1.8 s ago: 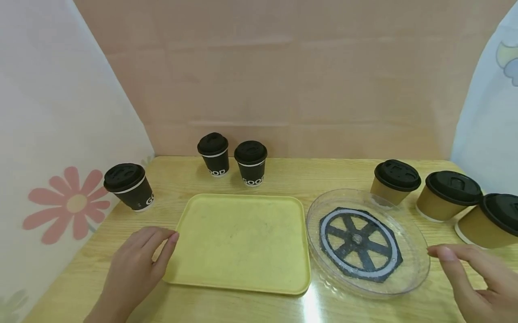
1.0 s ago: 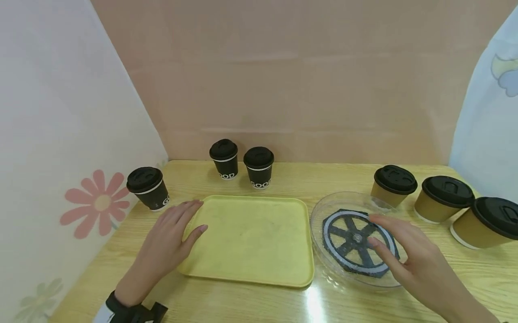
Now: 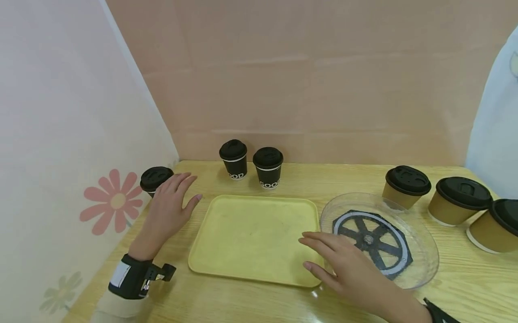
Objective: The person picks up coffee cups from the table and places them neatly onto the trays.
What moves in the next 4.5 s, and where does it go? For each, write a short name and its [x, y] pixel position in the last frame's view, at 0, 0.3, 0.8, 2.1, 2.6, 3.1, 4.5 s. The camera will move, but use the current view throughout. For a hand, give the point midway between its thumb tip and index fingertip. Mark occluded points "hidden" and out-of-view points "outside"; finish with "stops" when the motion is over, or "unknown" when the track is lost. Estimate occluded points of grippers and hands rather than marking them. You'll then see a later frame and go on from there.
black coffee cup with lid: [155, 181] [155, 181] [155, 181] [167, 188] [167, 189] [169, 188] [186, 180]
left hand: [199, 189] [190, 182] [183, 175] [172, 173] [171, 173] [177, 171] [192, 164]
right hand: [306, 256] [297, 267] [296, 274] [301, 288] stops

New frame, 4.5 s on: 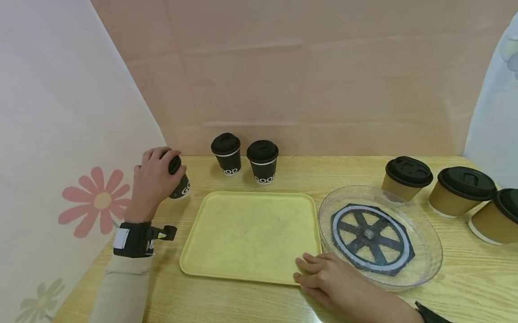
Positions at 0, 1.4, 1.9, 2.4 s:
black coffee cup with lid: [175, 178] [222, 196] stops
left hand: [182, 160] [240, 185] [242, 167] [238, 145]

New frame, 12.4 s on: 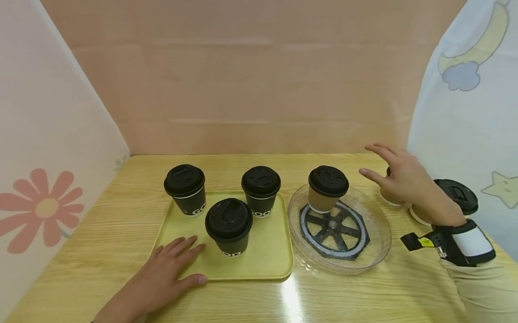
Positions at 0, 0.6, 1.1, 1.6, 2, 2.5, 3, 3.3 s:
brown coffee cup with black lid: [393, 187] [397, 183] [385, 181] [346, 226] stops

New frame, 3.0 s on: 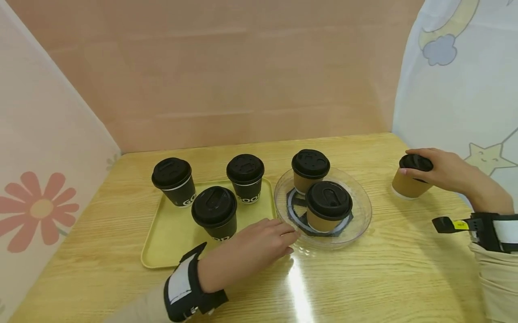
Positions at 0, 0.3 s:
left hand: [298, 248] [300, 237]

